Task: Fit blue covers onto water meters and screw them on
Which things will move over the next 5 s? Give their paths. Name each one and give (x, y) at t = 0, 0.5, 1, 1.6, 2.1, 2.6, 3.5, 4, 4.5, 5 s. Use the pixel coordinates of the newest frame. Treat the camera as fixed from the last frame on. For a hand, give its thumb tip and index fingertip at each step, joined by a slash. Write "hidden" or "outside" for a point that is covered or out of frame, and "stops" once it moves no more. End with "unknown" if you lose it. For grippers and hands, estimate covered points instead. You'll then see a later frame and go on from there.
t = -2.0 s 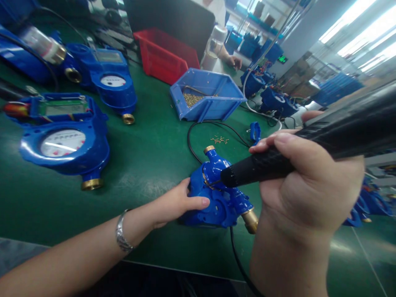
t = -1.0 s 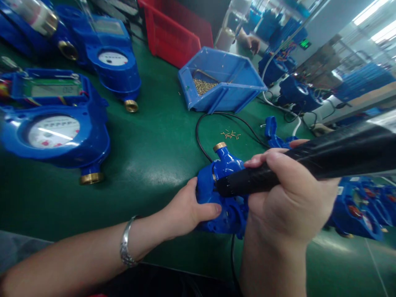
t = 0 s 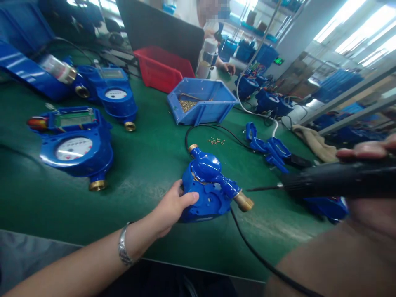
black electric screwdriver: (273, 167) (272, 190) (272, 196) stops
blue water meter: (207, 188) (206, 187) (204, 192) (194, 188) (212, 206) (216, 196) (216, 186) (208, 195) (200, 197) (202, 195)
left hand: (200, 191)/(192, 180) (195, 187)/(179, 175) (248, 188)/(237, 184) (230, 203)/(226, 197) (204, 189)/(207, 184) (231, 174)/(225, 171) (251, 177)/(245, 175) (196, 158)/(198, 162) (174, 189)/(174, 181) (190, 232)/(185, 190)

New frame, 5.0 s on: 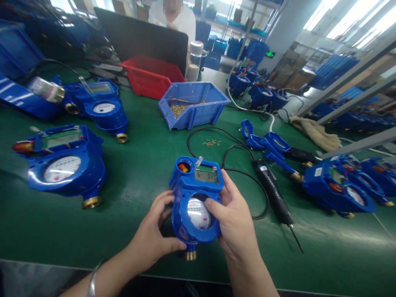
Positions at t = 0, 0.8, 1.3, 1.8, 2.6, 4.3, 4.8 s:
blue water meter: (197, 202) (193, 199) (194, 202) (194, 202) (212, 201) (213, 218) (213, 224)
left hand: (188, 243)/(181, 199) (188, 242)/(197, 200) (196, 237)/(193, 202) (189, 237)/(185, 201) (197, 181)/(199, 180) (204, 198)/(199, 178) (207, 205)/(200, 181)
right hand: (205, 197)/(217, 168) (180, 244)/(199, 200) (177, 227)/(203, 203) unknown

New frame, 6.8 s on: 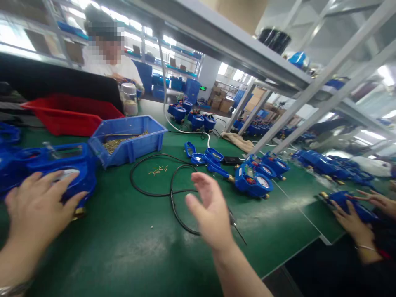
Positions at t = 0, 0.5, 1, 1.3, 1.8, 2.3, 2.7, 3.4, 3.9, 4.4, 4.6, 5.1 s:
blue water meter: (252, 180) (251, 181) (246, 189) (242, 207) (133, 257) (130, 260) stops
blue meter cover with window: (218, 169) (218, 169) (218, 169) (218, 169) (218, 169) (218, 169) (213, 167) (221, 182) (169, 280) (169, 275) (167, 278) outside
right hand: (187, 191)/(195, 172) (262, 180)/(261, 181) (255, 182)/(250, 183) (252, 206)/(251, 196) (141, 254)/(162, 226) (218, 172)/(224, 162) (216, 172)/(219, 170) (221, 187)/(225, 185) (160, 258)/(133, 272) (185, 244)/(136, 279) (184, 252)/(135, 279) (169, 263)/outside

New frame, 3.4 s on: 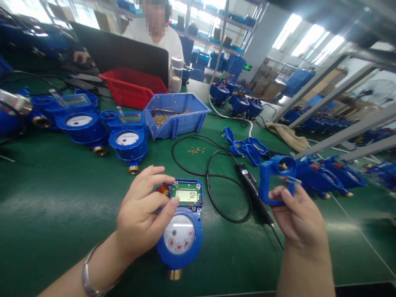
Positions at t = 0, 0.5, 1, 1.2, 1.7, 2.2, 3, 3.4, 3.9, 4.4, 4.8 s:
blue meter cover with window: (277, 180) (228, 261) (224, 256) (222, 257) (206, 283) (199, 290) (194, 283) (223, 265) (214, 248) (211, 244) (210, 241)
left hand: (171, 196)/(173, 210) (227, 255)/(235, 196) (228, 259)/(217, 187) (217, 232)/(216, 194) (218, 225)/(212, 234) (197, 229)/(199, 247) (190, 226)/(186, 240) (230, 267)/(222, 232) outside/(226, 271) outside/(229, 273) outside/(231, 276)
right hand: (279, 186)/(281, 184) (216, 236)/(189, 237) (242, 234)/(194, 245) (243, 242)/(195, 246) (223, 243)/(179, 268) (217, 243)/(173, 282) (210, 239)/(173, 273) (227, 225)/(188, 259) (226, 219)/(179, 235) (225, 221)/(184, 229) (223, 222)/(183, 223)

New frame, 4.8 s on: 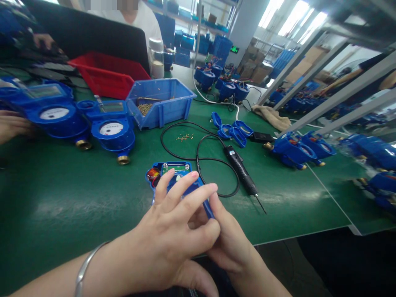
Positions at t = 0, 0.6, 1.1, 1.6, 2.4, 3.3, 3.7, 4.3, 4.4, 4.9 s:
blue water meter: (166, 180) (166, 180) (166, 180) (166, 180) (166, 180) (166, 180) (166, 180) (166, 180) (164, 195) (163, 190)
blue meter cover with window: (197, 205) (201, 200) (201, 196) (203, 191) (204, 189) (199, 182) (195, 182) (208, 159) (196, 155) (171, 172)
left hand: (220, 296)/(214, 227) (213, 263)/(218, 232) (219, 270)/(218, 226) (223, 274)/(215, 224) (172, 228)/(169, 249) (174, 199)/(183, 177) (173, 202)/(179, 176) (146, 166)/(139, 152) (148, 161)/(151, 157) (141, 160)/(163, 163)
right hand: (208, 189)/(173, 195) (217, 182)/(184, 194) (218, 181)/(188, 191) (221, 180)/(193, 185) (222, 178)/(187, 184) (220, 167)/(179, 172) (216, 168)/(177, 173) (219, 167)/(199, 154) (191, 168)/(192, 148) (171, 186)/(167, 155)

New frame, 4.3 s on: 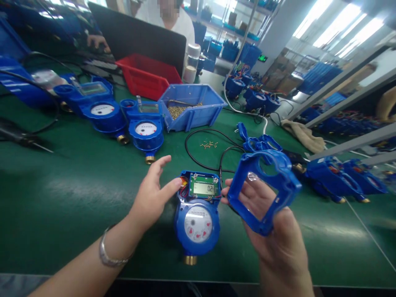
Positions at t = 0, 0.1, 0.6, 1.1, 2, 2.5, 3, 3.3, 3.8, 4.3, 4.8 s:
blue water meter: (199, 214) (199, 215) (199, 213) (198, 213) (200, 213) (200, 214) (200, 213) (206, 199) (199, 200) (196, 209) (196, 208)
blue meter cover with window: (263, 190) (241, 178) (201, 186) (199, 187) (201, 186) (201, 187) (201, 186) (205, 205) (199, 229) hidden hidden
left hand: (180, 177)/(171, 158) (179, 170)/(178, 163) (172, 167)/(190, 172) (178, 182)/(190, 173) (195, 192)/(190, 175) (196, 192)/(189, 174) (197, 193)/(198, 179) (201, 224)/(198, 165) (177, 206)/(182, 184) (190, 207)/(195, 201) (191, 206)/(195, 199)
right hand: (285, 207)/(246, 178) (240, 196)/(232, 167) (200, 201)/(199, 167) (201, 204)/(199, 170) (226, 193)/(225, 188) (210, 166)/(200, 173) (212, 167)/(204, 176) (225, 209)/(220, 166) (220, 218)/(218, 195) (221, 246)/(217, 230) (207, 216)/(200, 212)

